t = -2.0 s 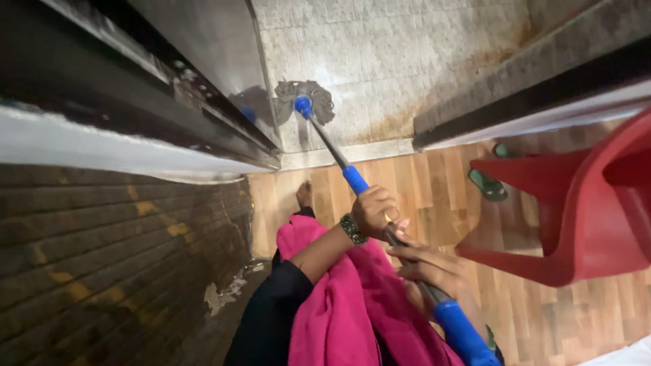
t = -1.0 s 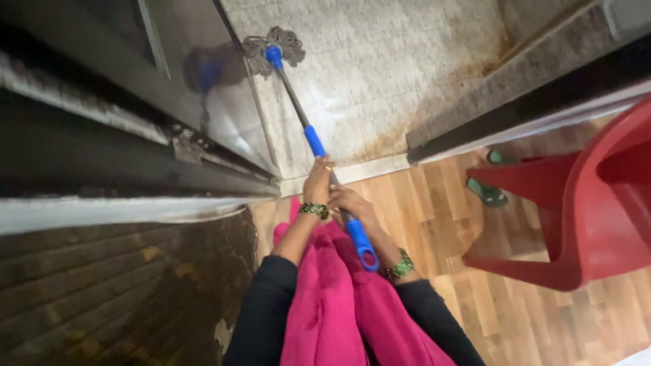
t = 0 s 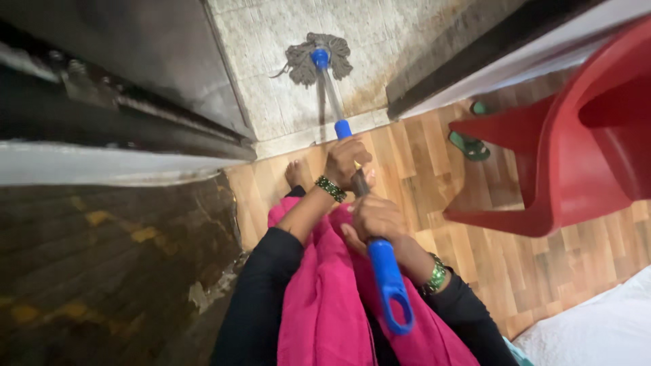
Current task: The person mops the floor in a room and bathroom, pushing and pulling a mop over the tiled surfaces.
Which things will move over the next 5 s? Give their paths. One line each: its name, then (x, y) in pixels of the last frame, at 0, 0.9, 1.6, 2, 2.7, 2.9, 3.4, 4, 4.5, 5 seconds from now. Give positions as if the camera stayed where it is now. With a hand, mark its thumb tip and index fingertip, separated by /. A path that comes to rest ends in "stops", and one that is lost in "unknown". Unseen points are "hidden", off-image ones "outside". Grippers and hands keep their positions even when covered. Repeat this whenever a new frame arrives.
string mop with blue and steel handle: (344, 132) (329, 67) (346, 204) (358, 113) (360, 81) (346, 109) (339, 204) (357, 106) (369, 76) (339, 136)
left hand: (372, 168)/(367, 161) (336, 129)/(340, 102) (383, 246)/(381, 242) (375, 158)/(377, 152) (358, 127)/(356, 124) (357, 159)/(345, 148) (350, 237)/(340, 232) (354, 151)/(348, 148) (354, 118)/(358, 114) (342, 175)/(336, 165)
right hand: (342, 221)/(367, 235) (309, 147)/(320, 141) (338, 286)/(350, 301) (332, 186)/(346, 194) (320, 147)/(330, 145) (308, 180)/(317, 176) (281, 284)/(301, 294) (301, 163)/(312, 175) (315, 126)/(323, 129) (276, 193)/(296, 192)

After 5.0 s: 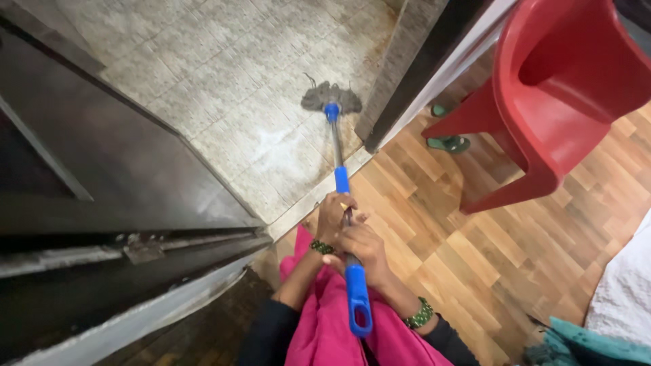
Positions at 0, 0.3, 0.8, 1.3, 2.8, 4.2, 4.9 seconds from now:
string mop with blue and steel handle: (342, 181) (352, 206) (345, 166) (303, 135) (329, 62) (250, 129) (248, 75)
left hand: (363, 211)/(354, 206) (373, 230)/(364, 233) (352, 195)/(349, 182) (321, 204)/(275, 170) (339, 117)/(336, 115) (289, 170)/(287, 178) (303, 128)/(303, 129)
right hand: (324, 257)/(339, 246) (340, 292)/(359, 289) (329, 224)/(344, 227) (283, 183)/(288, 168) (326, 112)/(322, 99) (273, 174)/(274, 169) (271, 115)/(263, 109)

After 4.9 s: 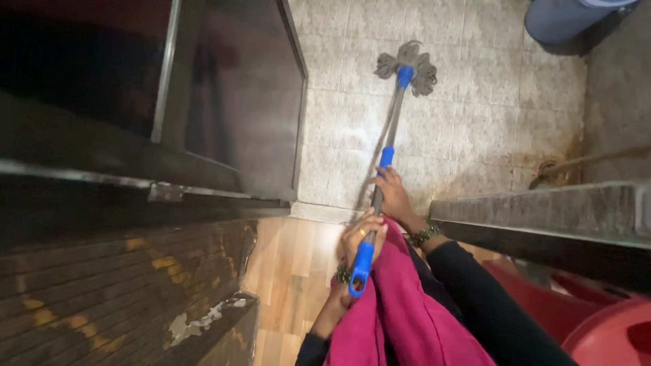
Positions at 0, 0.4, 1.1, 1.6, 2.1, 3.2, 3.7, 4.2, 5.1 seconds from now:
string mop with blue and steel handle: (386, 160) (325, 291) (300, 279) (349, 159) (342, 171) (293, 268) (333, 150) (322, 212) (331, 242)
left hand: (366, 260)/(368, 254) outside outside (361, 231)/(356, 237) (347, 240)/(342, 244) (303, 362)/outside (347, 214)/(342, 213) (341, 299)/(324, 288) (325, 325)/(316, 333)
right hand: (368, 194)/(369, 183) (294, 318)/(301, 312) (288, 311)/(290, 307) (345, 197)/(344, 192) (331, 201)/(333, 192) (284, 308)/(289, 301) (328, 191)/(334, 186) (312, 248)/(321, 240) (313, 272)/(322, 269)

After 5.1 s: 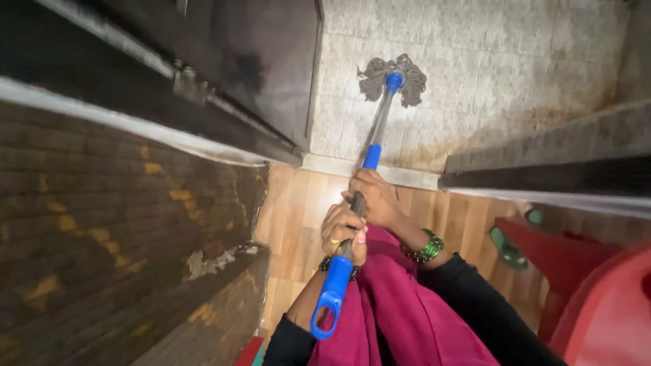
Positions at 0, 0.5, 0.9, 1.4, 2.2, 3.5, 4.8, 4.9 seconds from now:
string mop with blue and steel handle: (371, 158) (417, 84) (389, 116) (339, 177) (430, 69) (406, 106) (499, 96) (511, 70)
left hand: (366, 225)/(356, 234) (420, 144)/(413, 147) (391, 194)/(377, 188) (296, 256)/(292, 244) (408, 122)/(396, 126) (376, 173)/(374, 162) (466, 148)/(456, 137) (478, 127)/(470, 116)
right hand: (346, 194)/(355, 192) (391, 124)/(401, 121) (358, 155)/(368, 152) (304, 213)/(310, 203) (387, 107)/(398, 107) (367, 119)/(372, 124) (438, 128)/(444, 129) (454, 104)/(459, 105)

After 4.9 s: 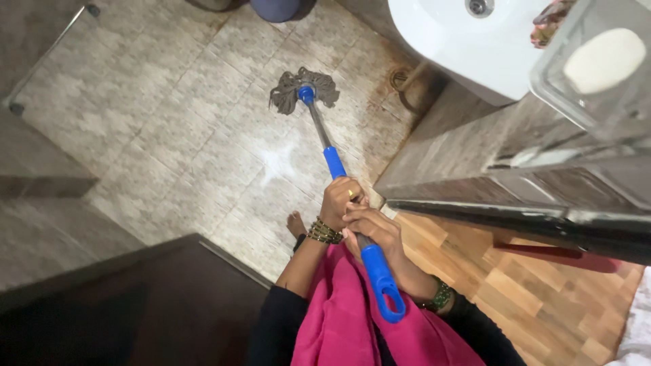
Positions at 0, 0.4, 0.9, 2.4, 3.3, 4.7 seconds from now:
string mop with blue and steel handle: (334, 163) (276, 92) (284, 108) (217, 124) (285, 221) (210, 166)
left hand: (368, 195)/(355, 199) (298, 144)/(292, 135) (311, 156)/(304, 149) (261, 162)/(254, 159) (350, 224)/(341, 230) (272, 167)/(261, 166)
right hand: (346, 227)/(350, 226) (269, 156)/(270, 150) (277, 176)/(281, 169) (239, 187)/(239, 184) (350, 281)/(359, 277) (270, 197)/(255, 187)

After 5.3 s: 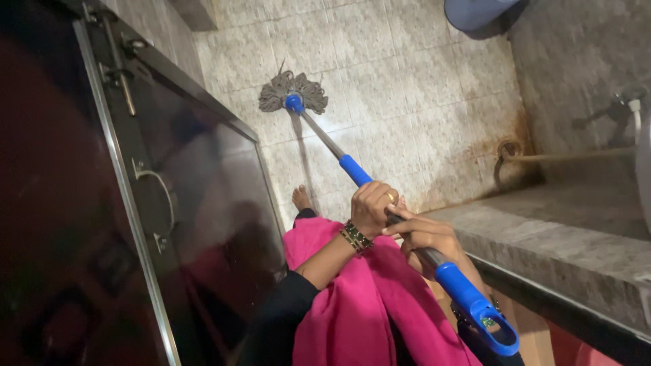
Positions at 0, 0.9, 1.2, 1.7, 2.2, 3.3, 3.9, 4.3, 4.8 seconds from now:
string mop with blue and steel handle: (355, 171) (293, 93) (312, 128) (325, 152) (287, 68) (314, 127) (281, 52) (280, 51) (331, 111)
left hand: (401, 199)/(392, 202) (298, 119)/(310, 122) (326, 146)/(329, 153) (344, 166)/(345, 174) (307, 94)/(308, 103) (334, 145)/(333, 155) (297, 78)/(301, 89) (294, 76)/(296, 83) (358, 139)/(355, 147)
right hand: (401, 249)/(407, 250) (297, 165)/(305, 155) (321, 212)/(333, 205) (342, 226)/(355, 233) (288, 118)/(297, 116) (342, 180)/(330, 166) (301, 94)/(290, 88) (290, 97)/(285, 92) (358, 168)/(346, 159)

